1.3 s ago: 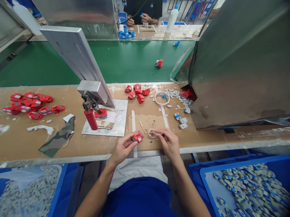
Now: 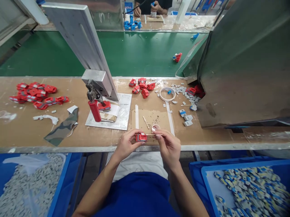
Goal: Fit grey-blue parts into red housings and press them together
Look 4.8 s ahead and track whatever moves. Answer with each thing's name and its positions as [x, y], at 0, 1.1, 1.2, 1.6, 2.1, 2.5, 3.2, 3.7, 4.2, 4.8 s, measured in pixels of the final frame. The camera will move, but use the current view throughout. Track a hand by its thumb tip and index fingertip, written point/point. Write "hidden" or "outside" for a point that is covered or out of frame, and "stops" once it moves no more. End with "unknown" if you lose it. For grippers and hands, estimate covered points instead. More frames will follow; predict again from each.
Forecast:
red plastic housing: [141, 138] [142, 139] [142, 139] [141, 139] [139, 138] [135, 138] [131, 145] [122, 150] [119, 148] [91, 139]
grey-blue plastic part: [188, 123] [188, 123] [188, 123] [188, 123] [188, 123] [188, 123] [186, 131] [127, 154] [122, 149] [94, 141]
thin glue applicator stick: [150, 134] [149, 137] [150, 139] [146, 137] [157, 129] [162, 130] [158, 130] stops
left hand: [144, 143]/[143, 134] [145, 143]/[144, 137] [145, 143]/[144, 137] [145, 143]/[143, 136] [142, 142]/[142, 134] [138, 142]/[139, 133] [130, 151]/[133, 134] [125, 158]/[125, 144] [122, 156]/[124, 141] [93, 142]/[96, 132]
right hand: [157, 135]/[152, 135] [154, 137]/[149, 140] [154, 138]/[149, 141] [147, 137]/[143, 140] [162, 130]/[157, 129] [167, 131]/[169, 123] [181, 130]/[184, 127] [123, 158]/[125, 145] [127, 151]/[123, 150] [92, 144]/[100, 138]

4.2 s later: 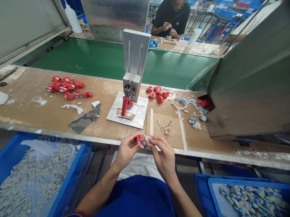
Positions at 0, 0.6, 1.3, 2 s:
red plastic housing: [141, 140] [117, 128] [115, 117] [131, 110]
grey-blue plastic part: [146, 140] [121, 129] hidden hidden
red-handled press lever: [125, 106] [125, 106] [122, 107] [132, 52]
left hand: [146, 146]/[143, 136] [120, 131]/[120, 124] [114, 120]/[118, 113] [130, 113]/[135, 108]
right hand: [149, 143]/[145, 142] [121, 132]/[124, 129] [122, 104]/[122, 105] [124, 50]/[126, 53]

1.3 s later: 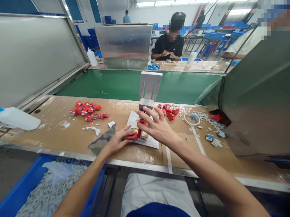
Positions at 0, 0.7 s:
red plastic housing: [132, 136] [147, 129]
red-handled press lever: [140, 128] [151, 86]
left hand: [131, 139]/[134, 132] [146, 132]/[150, 127]
right hand: [140, 125]/[140, 126] [145, 86]/[146, 87]

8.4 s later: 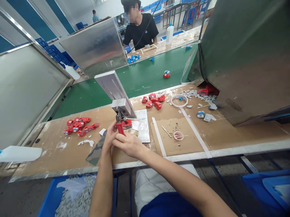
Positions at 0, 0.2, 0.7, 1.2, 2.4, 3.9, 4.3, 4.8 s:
red plastic housing: [158, 105] [158, 105] [158, 105] [158, 105] [164, 148] [163, 148] [163, 148] [166, 150]
thin glue applicator stick: [182, 136] [182, 136] [182, 136] [182, 136] [181, 135] [182, 134] [183, 133] [171, 144]
left hand: [123, 127]/[122, 121] [117, 133]/[116, 126] [120, 147]/[119, 146] [144, 152]/[145, 154] [168, 151]/[165, 143] [170, 152]/[165, 141] [168, 152]/[166, 142] [171, 154]/[168, 144]
right hand: [116, 143]/[115, 144] [119, 139]/[117, 139] [168, 161]/[163, 161] [167, 109]/[164, 103] [182, 134]/[179, 135] [187, 130]/[185, 134] [188, 129]/[186, 132] [176, 141]/[174, 145]

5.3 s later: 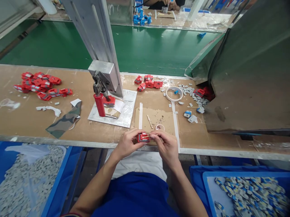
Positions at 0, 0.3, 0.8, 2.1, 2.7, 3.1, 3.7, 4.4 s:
red plastic housing: [143, 137] [143, 138] [143, 138] [142, 138] [142, 138] [139, 138] [133, 147] [137, 146]
grey-blue plastic part: [193, 119] [193, 119] [193, 119] [193, 119] [195, 118] [194, 126] [150, 144] [144, 145]
thin glue applicator stick: [148, 136] [148, 136] [150, 137] [163, 132] stops
left hand: [147, 143]/[147, 134] [147, 143]/[147, 134] [147, 143]/[146, 135] [145, 144]/[146, 134] [144, 143]/[143, 135] [139, 142]/[142, 129] [132, 154]/[137, 142] [139, 152]/[142, 140]
right hand: [151, 134]/[148, 138] [152, 133]/[148, 137] [154, 136]/[151, 139] [168, 132]/[165, 134] [190, 118]/[197, 114] [191, 127]/[192, 120] [148, 148]/[147, 138] [144, 149]/[143, 144]

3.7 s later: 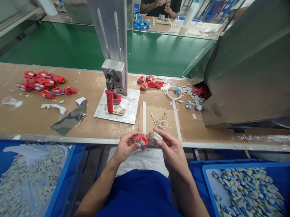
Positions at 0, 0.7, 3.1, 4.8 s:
grey-blue plastic part: [157, 137] [151, 139] hidden hidden
red-handled press lever: [110, 101] [110, 101] [72, 36] [86, 105]
left hand: [141, 146]/[143, 136] [148, 144]/[148, 135] unknown
right hand: [155, 140]/[153, 131] [152, 142]/[151, 137] [13, 8]/[49, 22] [62, 115]/[70, 109]

